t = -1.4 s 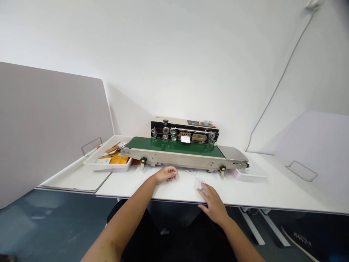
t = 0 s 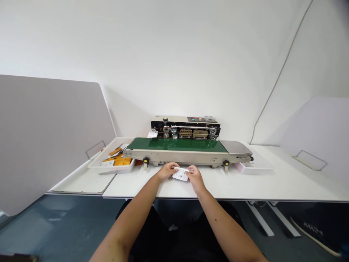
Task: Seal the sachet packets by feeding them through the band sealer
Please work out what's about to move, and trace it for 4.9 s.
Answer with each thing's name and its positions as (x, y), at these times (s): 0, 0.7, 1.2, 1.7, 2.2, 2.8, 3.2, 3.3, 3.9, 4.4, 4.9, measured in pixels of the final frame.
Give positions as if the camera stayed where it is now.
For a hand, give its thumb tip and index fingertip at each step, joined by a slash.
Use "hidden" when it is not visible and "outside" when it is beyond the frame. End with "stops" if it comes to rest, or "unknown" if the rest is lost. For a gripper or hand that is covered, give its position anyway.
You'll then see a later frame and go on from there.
white sachet: (181, 174) (188, 164) (224, 137) (215, 136) (190, 135) stops
white sachet: (194, 169) (194, 169) (194, 169) (194, 169) (194, 169) (190, 170) (187, 171) (186, 175) (197, 177) (190, 183) (188, 183)
left hand: (180, 171)/(179, 168) (180, 173)/(177, 172) (179, 171)/(178, 172) (180, 171)/(178, 172) (180, 171)/(177, 172) (185, 181)/(187, 168) (185, 187)/(188, 169) (185, 187)/(187, 169) (183, 177)/(186, 171) (185, 182)/(187, 175) (184, 177)/(184, 175)
right hand: (185, 172)/(188, 170) (188, 167)/(188, 166) (226, 138)/(228, 139) (218, 138)/(221, 139) (215, 137)/(216, 137) (189, 180)/(189, 170) (187, 186)/(186, 173) (186, 187)/(184, 175) (199, 173)/(197, 169) (191, 179)/(188, 177) (191, 179)/(188, 176)

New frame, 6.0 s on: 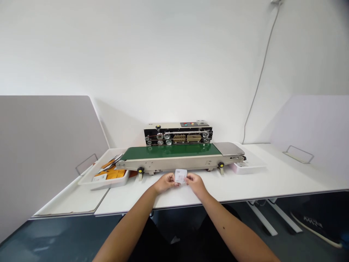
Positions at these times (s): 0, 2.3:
white sachet: (181, 176) (173, 140)

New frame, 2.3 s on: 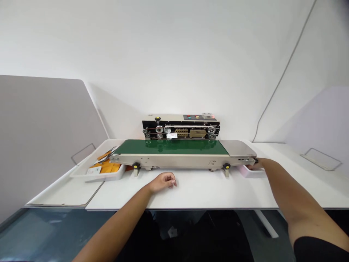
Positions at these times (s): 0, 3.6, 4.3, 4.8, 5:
bunch of white and orange sachets: hidden hidden hidden (255, 142) (263, 144)
left hand: (175, 182)/(174, 183) (176, 171)/(174, 175) stops

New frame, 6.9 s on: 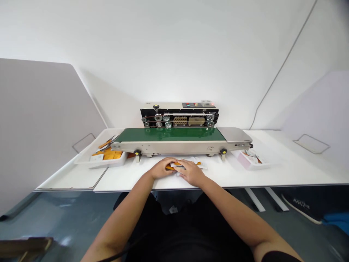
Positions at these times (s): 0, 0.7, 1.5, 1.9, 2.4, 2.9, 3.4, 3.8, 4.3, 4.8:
orange sachet: hidden (176, 171) (181, 169) (181, 171) (219, 121) (205, 124) (190, 124) stops
left hand: (175, 172)/(178, 162) (175, 169)/(180, 163) (176, 166)/(178, 160) (176, 167)/(175, 163) (173, 164)/(174, 158) (172, 164)/(174, 160) (175, 169)/(179, 161) (172, 161)/(177, 159) (171, 160)/(171, 156) (173, 163)/(171, 160)
right hand: (179, 176)/(174, 168) (182, 171)/(176, 169) (185, 165)/(182, 161) (184, 167)/(182, 164) (222, 125)/(224, 122) (213, 124)/(214, 123) (177, 170)/(174, 159) (179, 166)/(175, 158) (182, 160)/(178, 157) (185, 163)/(183, 161)

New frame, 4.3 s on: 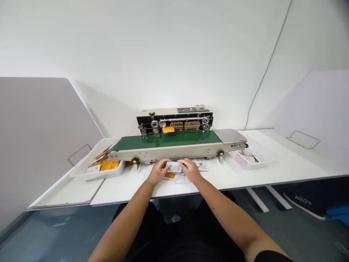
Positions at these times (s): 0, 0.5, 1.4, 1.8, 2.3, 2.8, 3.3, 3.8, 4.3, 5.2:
white sachet: (174, 167) (174, 173) (194, 128) (174, 130) (174, 130) (174, 130) (174, 130) (174, 130) (174, 130) hidden
white sachet: hidden hidden hidden hidden (175, 172) (174, 173) (173, 173) (170, 176) (205, 125) (188, 130)
left hand: (170, 166)/(170, 162) (172, 169)/(169, 166) (170, 170)/(171, 166) (175, 179)/(178, 169) (174, 172)/(177, 171) (172, 169)/(176, 168) (172, 169)/(172, 162) (172, 169)/(168, 167) (169, 167)/(167, 163) (169, 168)/(169, 165)
right hand: (181, 165)/(177, 163) (184, 168)/(181, 166) (200, 129)/(202, 128) (188, 152)/(185, 149) (177, 176)/(173, 165) (179, 168)/(174, 167) (176, 171)/(174, 165) (180, 170)/(179, 170) (212, 128)/(212, 125) (205, 129)/(206, 128)

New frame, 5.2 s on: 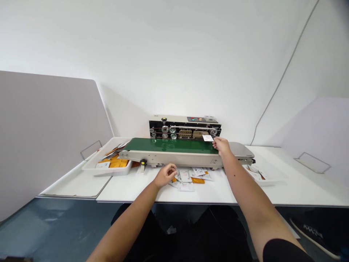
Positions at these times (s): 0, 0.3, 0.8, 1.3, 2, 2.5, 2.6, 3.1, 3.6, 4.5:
white sachet: (185, 176) (185, 176) (183, 177) (183, 176) (181, 176) (183, 165) (191, 155) (217, 137) (207, 137) (185, 136)
left hand: (177, 172)/(176, 169) (180, 183)/(183, 174) (180, 182)/(182, 173) (181, 176)/(182, 171) (178, 170)/(175, 169) (180, 174)/(175, 172) (180, 175)/(176, 173) (177, 176)/(177, 176) stops
right hand: (214, 139)/(215, 138) (194, 165)/(191, 160) (183, 182)/(182, 173) (189, 174)/(184, 170) (188, 174)/(188, 172) (187, 166)/(186, 167) (195, 157)/(194, 157) (217, 141)/(220, 140) (213, 137)/(214, 139) (197, 184)/(196, 173)

